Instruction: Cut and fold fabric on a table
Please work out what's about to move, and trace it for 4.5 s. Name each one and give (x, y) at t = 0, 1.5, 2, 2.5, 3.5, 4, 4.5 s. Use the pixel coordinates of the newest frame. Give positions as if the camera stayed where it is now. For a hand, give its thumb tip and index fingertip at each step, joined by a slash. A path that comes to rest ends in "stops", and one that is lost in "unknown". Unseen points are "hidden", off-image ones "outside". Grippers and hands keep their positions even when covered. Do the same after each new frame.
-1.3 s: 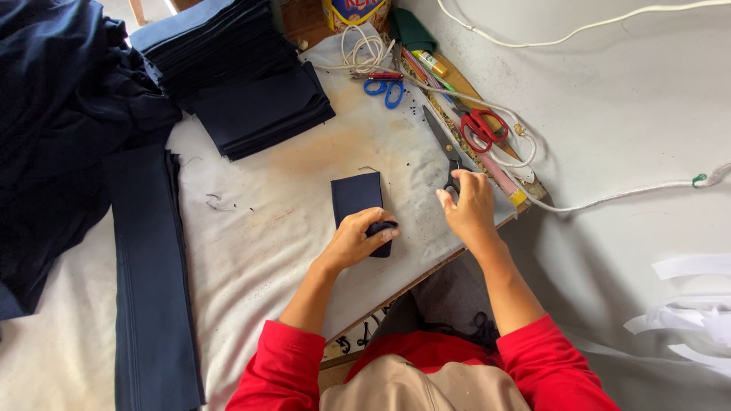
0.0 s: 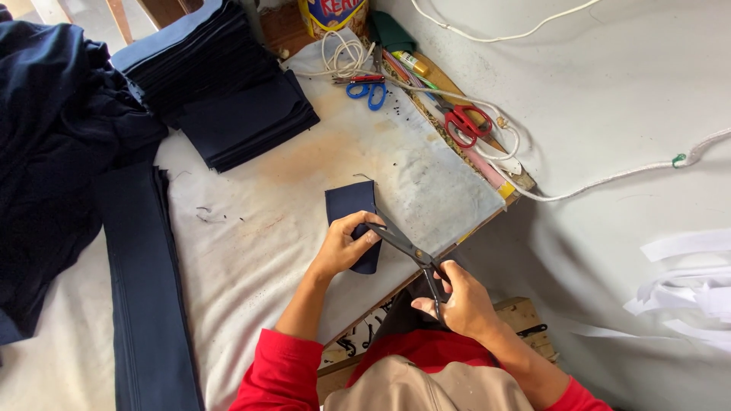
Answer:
black tailor scissors: (418, 256) (428, 173) (423, 168) (417, 162) stops
folded navy fabric piece: (352, 219) (328, 234) (311, 203) (170, 67) hidden hidden (171, 39)
long navy fabric strip: (148, 291) (148, 291) (148, 291) (148, 291) (148, 291) (138, 281) (303, 213)
left hand: (378, 231)/(383, 228) (367, 224)/(368, 217) (321, 190)/(321, 172) (355, 201)/(360, 192) (377, 201)/(376, 203) (278, 225)/(277, 229) (312, 187)/(326, 173)
right hand: (416, 304)/(442, 285) (451, 209)/(454, 182) (365, 183)/(380, 191) (223, 7)/(225, 10) (181, 357)/(170, 358) (160, 352)/(160, 355) (253, 144)/(324, 179)

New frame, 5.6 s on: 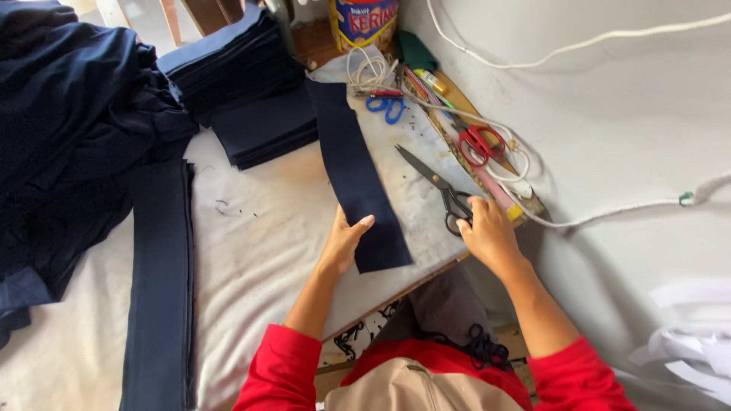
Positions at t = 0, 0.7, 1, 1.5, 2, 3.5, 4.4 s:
black tailor scissors: (442, 186) (461, 259) (465, 277) (452, 294) (435, 295) (428, 289) (428, 281)
long navy fabric strip: (355, 177) (381, 92) (388, 53) (380, 134) (377, 153) (378, 155) (378, 161)
left hand: (374, 217)/(353, 191) (380, 77)/(370, 68) (390, 39)/(378, 24) (392, 218)/(386, 186) (398, 240)/(391, 207) (398, 246)/(389, 208) (398, 245)/(383, 203)
right hand: (460, 224)/(467, 206) (465, 279)/(469, 287) (476, 325)/(465, 315) (453, 331)/(454, 338) (444, 336)/(432, 339) (426, 322)/(437, 339) (431, 311)/(424, 323)

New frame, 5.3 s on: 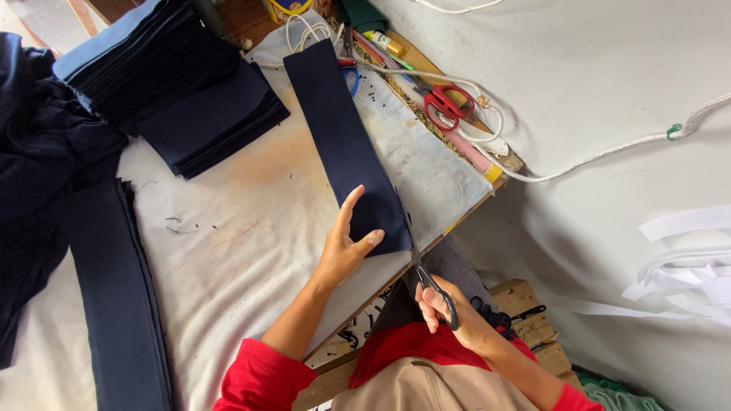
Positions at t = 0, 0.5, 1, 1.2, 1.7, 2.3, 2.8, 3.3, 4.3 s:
long navy fabric strip: (342, 148) (344, 148) (343, 148) (354, 161) (353, 164) (358, 179) (358, 179) (358, 180) (365, 193)

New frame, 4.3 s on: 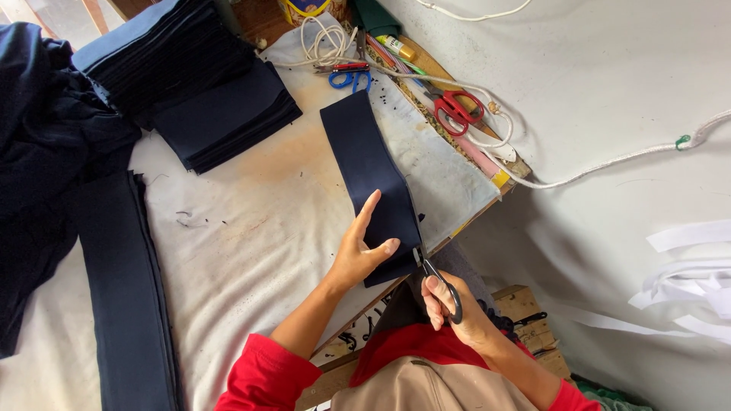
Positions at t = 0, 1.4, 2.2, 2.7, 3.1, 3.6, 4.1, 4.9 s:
long navy fabric strip: (375, 192) (384, 206) (387, 223) (387, 224) (391, 233) (391, 235) (389, 237) (398, 249)
right hand: (428, 277)/(425, 297) (427, 280)/(433, 303) (433, 280)/(425, 296) (427, 283)/(432, 303) (432, 287)/(424, 301) (428, 283)/(436, 305) (427, 293)/(433, 311) (428, 286)/(434, 305)

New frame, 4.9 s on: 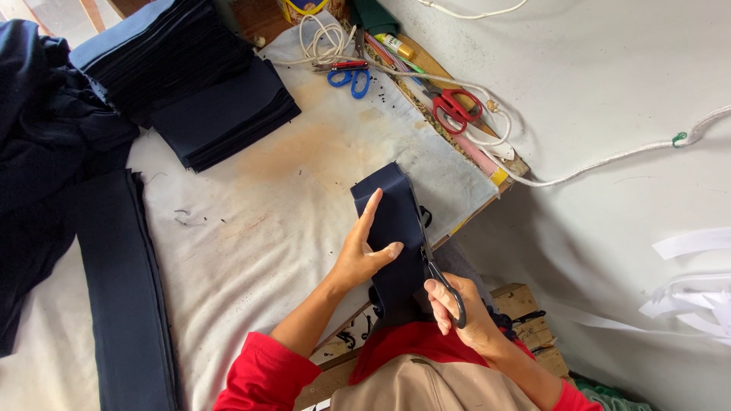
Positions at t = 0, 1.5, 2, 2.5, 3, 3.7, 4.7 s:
black tailor scissors: (427, 252) (427, 255) (426, 258) (429, 255) (430, 254) (434, 244) (429, 136)
long navy fabric strip: (396, 247) (399, 241) (393, 247) (399, 236) (400, 234) (405, 237) (335, 221)
left hand: (396, 244)/(380, 191) (399, 245)/(381, 192) (391, 231)/(379, 194) (403, 248)/(382, 193) (403, 249)/(382, 193) (407, 258)/(391, 199) (284, 187)/(280, 163)
right hand: (427, 282)/(433, 302) (428, 287)/(439, 307) (426, 295)/(439, 314) (433, 289)/(431, 304) (429, 287)/(432, 304) (432, 276)/(439, 300) (386, 246)/(393, 223)

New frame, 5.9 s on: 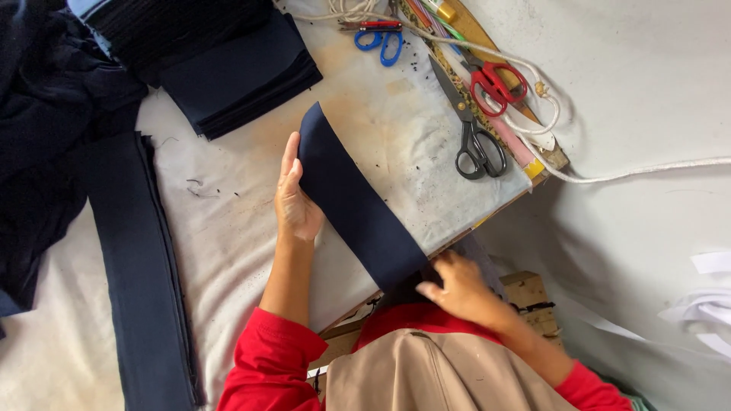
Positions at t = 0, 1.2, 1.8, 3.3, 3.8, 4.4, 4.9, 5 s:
long navy fabric strip: (359, 208) (395, 200) (426, 236) (400, 256) (403, 254) (402, 259) (356, 195) (337, 188)
left hand: (299, 161)/(293, 136) (360, 189)/(382, 173) (408, 249)/(417, 209) (396, 218)/(404, 186) (392, 222)/(408, 199) (400, 229)/(407, 207) (296, 162)/(296, 153) (287, 161)/(285, 153)
right hand: (426, 286)/(434, 275) (456, 212)/(430, 195) (440, 205)/(434, 188) (409, 201)/(415, 202) (439, 217)/(441, 219) (431, 225)/(429, 196) (402, 205)/(400, 195) (412, 193)/(409, 185)

